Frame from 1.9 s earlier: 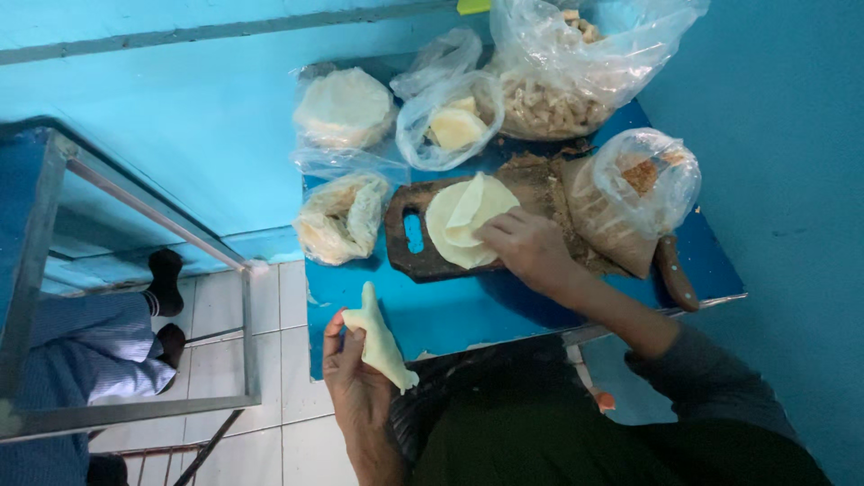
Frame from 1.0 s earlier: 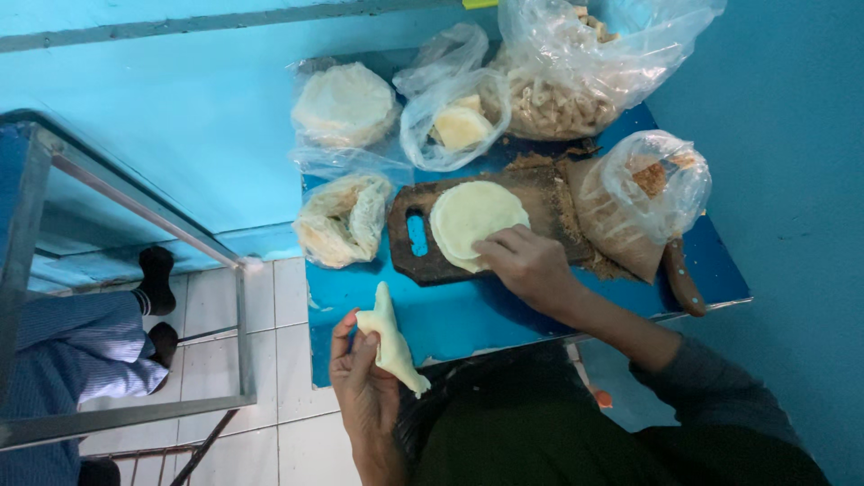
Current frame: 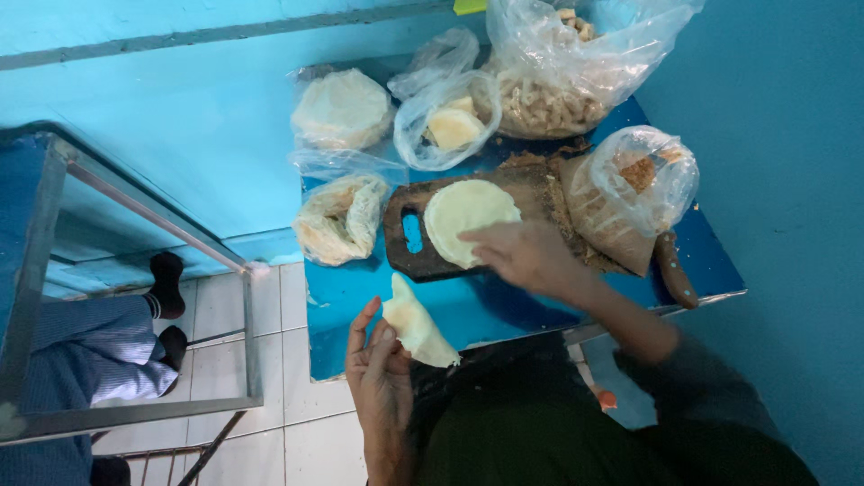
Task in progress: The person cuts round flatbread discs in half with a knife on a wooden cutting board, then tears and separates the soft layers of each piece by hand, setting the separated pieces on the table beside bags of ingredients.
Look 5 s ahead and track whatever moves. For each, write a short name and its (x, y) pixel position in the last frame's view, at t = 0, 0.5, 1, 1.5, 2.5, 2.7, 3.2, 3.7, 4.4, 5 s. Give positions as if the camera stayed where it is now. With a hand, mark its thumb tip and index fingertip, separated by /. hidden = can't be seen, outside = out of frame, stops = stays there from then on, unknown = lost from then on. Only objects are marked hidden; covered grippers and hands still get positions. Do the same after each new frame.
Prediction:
thin round flatbread sheet: (471, 220) (462, 237) (461, 238) (469, 220) (471, 221) (471, 221) (471, 221) (471, 221) (471, 221) hidden
thin round flatbread sheet: (417, 327) (421, 329) (428, 331) (437, 321) (486, 315) (490, 319) (485, 306) (479, 306) (343, 350) (355, 353)
thin round flatbread sheet: hidden hidden hidden hidden hidden hidden hidden hidden (604, 240) (473, 209)
left hand: (389, 329)/(374, 300) (392, 334)/(380, 305) (400, 336)/(387, 307) (416, 332)/(400, 298) (464, 314)/(444, 284) (457, 322)/(443, 289) (460, 323)/(438, 292) (465, 320)/(461, 305) (311, 367)/(314, 350) (329, 362)/(336, 352)
right hand: (478, 255)/(463, 238) (444, 216)/(437, 204) (438, 213)/(433, 204) (488, 258)/(481, 246) (509, 299)/(501, 294) (527, 288)/(508, 286) (508, 285)/(504, 281) (495, 318)/(480, 276) (635, 216)/(609, 203) (497, 245)/(481, 229)

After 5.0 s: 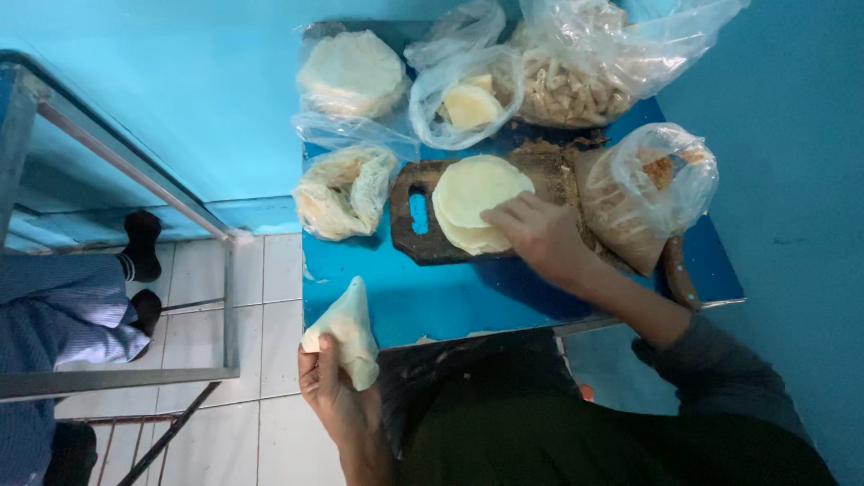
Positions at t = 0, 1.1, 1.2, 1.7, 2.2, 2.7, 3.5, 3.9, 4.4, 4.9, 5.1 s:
thin round flatbread sheet: (347, 332) (471, 300) (476, 295) (499, 221) (479, 198) (482, 205) (474, 200) (479, 202) (486, 210) stops
left hand: (319, 340)/(327, 330) (432, 295)/(444, 282) (437, 290)/(448, 281) (442, 211)/(439, 207) (444, 169)/(440, 163) (452, 207)/(450, 195) (449, 226)/(450, 223) (459, 246)/(463, 225) (477, 262)/(465, 242) (491, 265)/(478, 229) (466, 295)/(457, 264)
right hand: (501, 234)/(487, 216) (522, 265)/(470, 256) (512, 270)/(481, 254) (522, 197)/(523, 173) (492, 160)/(493, 145) (496, 195)/(494, 177) (490, 231)/(489, 216) (499, 250)/(490, 233) (505, 195)/(489, 183) (400, 160)/(377, 146) (400, 96)/(354, 51)

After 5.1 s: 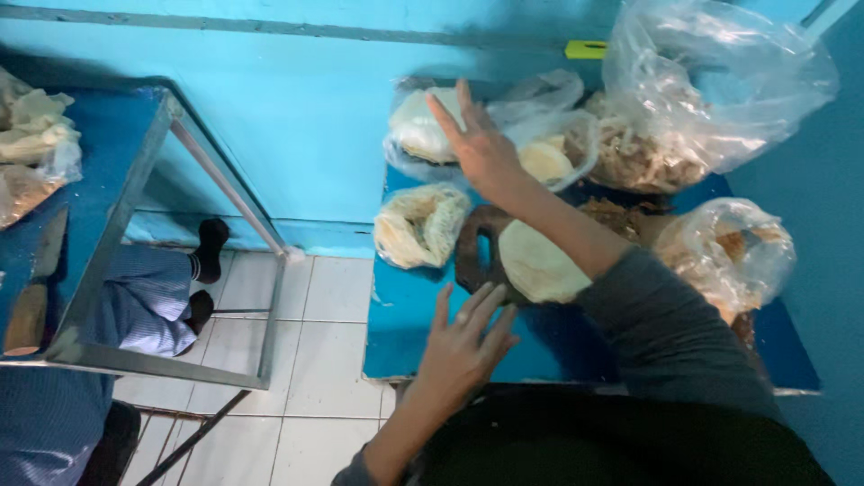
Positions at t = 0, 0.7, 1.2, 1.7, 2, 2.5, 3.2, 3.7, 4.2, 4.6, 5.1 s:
clear plastic bag of large flatbreads: (423, 130) (446, 121) (436, 116) (448, 121) (445, 125) (444, 168) (453, 136) stops
stack of round flatbreads: (424, 124) (424, 124) (436, 120) (449, 120) (445, 125) (450, 96) (505, 30) (437, 232) (415, 309) (414, 311) (420, 318)
left hand: (512, 341)/(508, 309) (423, 114)/(421, 101) (441, 131)/(399, 77) (432, 136)/(398, 88) (413, 146)/(393, 96) (404, 131)/(394, 123) (434, 115)/(409, 69) (314, 145)/(290, 111) (356, 364)/(338, 347) (373, 373)/(357, 359) (392, 365)/(366, 354)
right hand: (471, 146)/(438, 103) (455, 152)/(453, 147) (432, 143)/(436, 136) (443, 108)/(452, 102) (453, 137)/(451, 128) (497, 59)/(473, 51) outside (464, 207)/(451, 202) (517, 337)/(510, 316) (454, 370)/(451, 347) (450, 380)/(443, 335)

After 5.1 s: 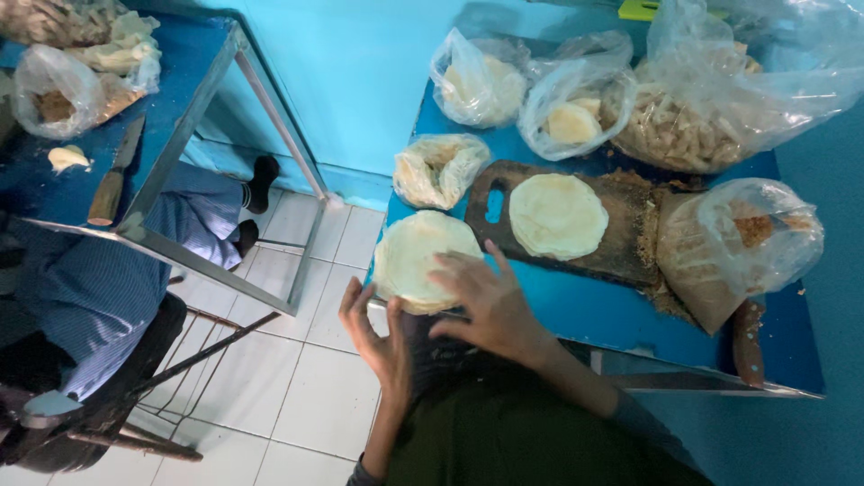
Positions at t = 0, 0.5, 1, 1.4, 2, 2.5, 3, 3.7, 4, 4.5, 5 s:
stack of round flatbreads: (425, 261) (434, 256) (449, 248) (430, 246) (428, 248) (431, 256) (455, 247) stops
thin bunch of flatbread layers: hidden hidden hidden hidden hidden (458, 217) (583, 228) (512, 291) (538, 313) (520, 311) (500, 316)
left hand: (394, 301)/(373, 286) (370, 316)/(346, 301) (380, 317)/(362, 302) (386, 310)/(370, 297) (395, 297)/(379, 289) (437, 296)/(426, 289) (404, 312)/(402, 287) (491, 328)/(496, 302) (530, 351)/(525, 285) (522, 348)/(503, 297) (476, 321)/(477, 308)
right hand: (442, 320)/(441, 276) (467, 242)/(459, 233) (484, 280)/(485, 250) (407, 297)/(411, 285) (426, 292)/(427, 276) (494, 216)/(486, 214) (590, 242)/(586, 234) (522, 355)/(521, 324) (532, 355)/(526, 330) (517, 327)/(522, 320) (508, 344)/(518, 329)

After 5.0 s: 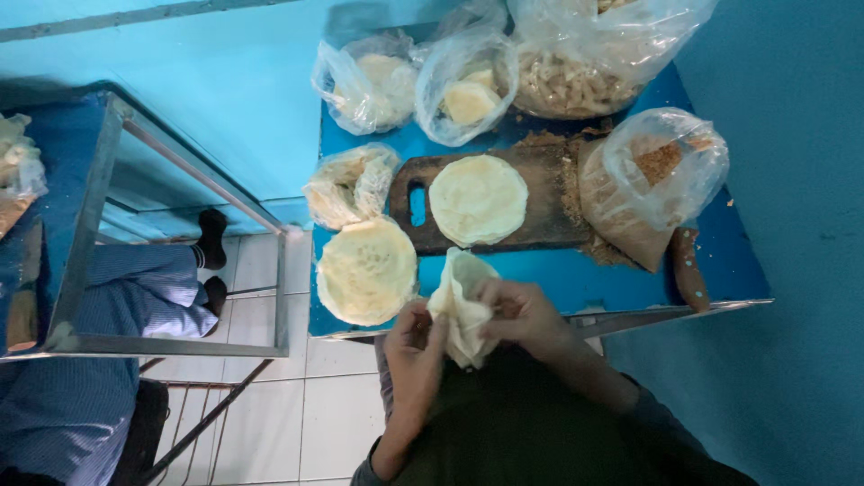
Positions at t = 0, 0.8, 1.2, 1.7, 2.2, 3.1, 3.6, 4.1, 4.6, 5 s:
thin bunch of flatbread layers: (463, 308) (456, 330) (464, 341) (364, 285) (366, 290) (389, 284) stops
thin round flatbread sheet: hidden (478, 312) (486, 337) (554, 275) (472, 136) (465, 210) (500, 208) (476, 197) stops
left hand: (446, 318)/(443, 305) (430, 324)/(431, 312) (443, 337)/(442, 335) (322, 269)/(330, 273) (331, 270)/(321, 276) (447, 235)/(430, 172) (468, 207)/(467, 204) (449, 208)/(467, 200) (445, 233)/(480, 213) (422, 236)/(460, 212)
right hand: (482, 330)/(488, 312) (499, 302)/(502, 278) (500, 323)/(486, 289) (587, 260)/(563, 242) (492, 153)/(488, 149) (491, 168)/(494, 155) (516, 167)/(519, 153) (514, 198)/(512, 192) (524, 226)/(507, 217) (539, 229)/(508, 214)

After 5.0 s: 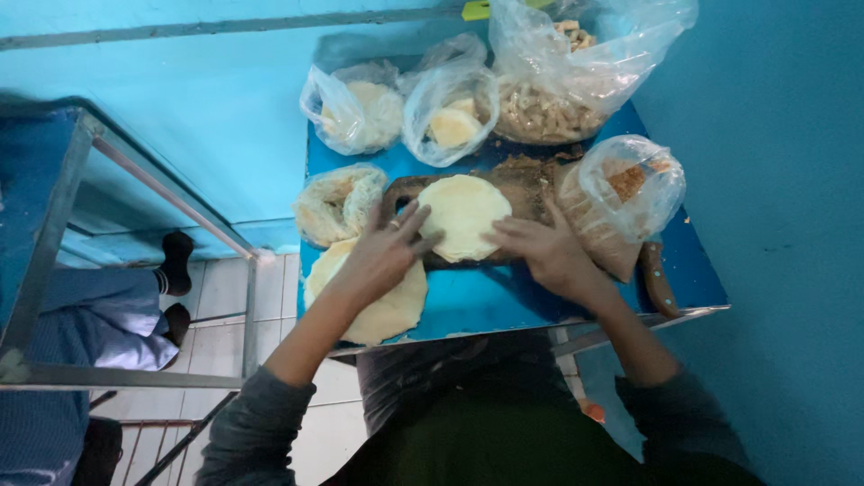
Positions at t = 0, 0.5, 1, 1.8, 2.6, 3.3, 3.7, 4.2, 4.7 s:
thin bunch of flatbread layers: (379, 300) (379, 281) (373, 285) (392, 319) (364, 280) (364, 280) (364, 280) (364, 280) (348, 285)
thin round flatbread sheet: hidden hidden hidden (406, 282) (480, 274) (458, 211) (458, 217) (467, 214) (467, 214)
left hand: (406, 254)/(443, 231) (275, 339)/(267, 319) (377, 312)/(356, 295) (368, 332)/(335, 283) (471, 293)/(472, 262) (432, 233)/(444, 223) (437, 261)/(446, 233) (362, 310)/(362, 275) (348, 327)/(340, 311)
right hand: (518, 246)/(489, 232) (408, 302)/(404, 290) (409, 290)/(404, 286) (420, 270)/(411, 245) (490, 258)/(473, 223) (485, 230)/(479, 222) (491, 248)/(484, 240) (429, 312)/(417, 290) (399, 304)/(387, 292)

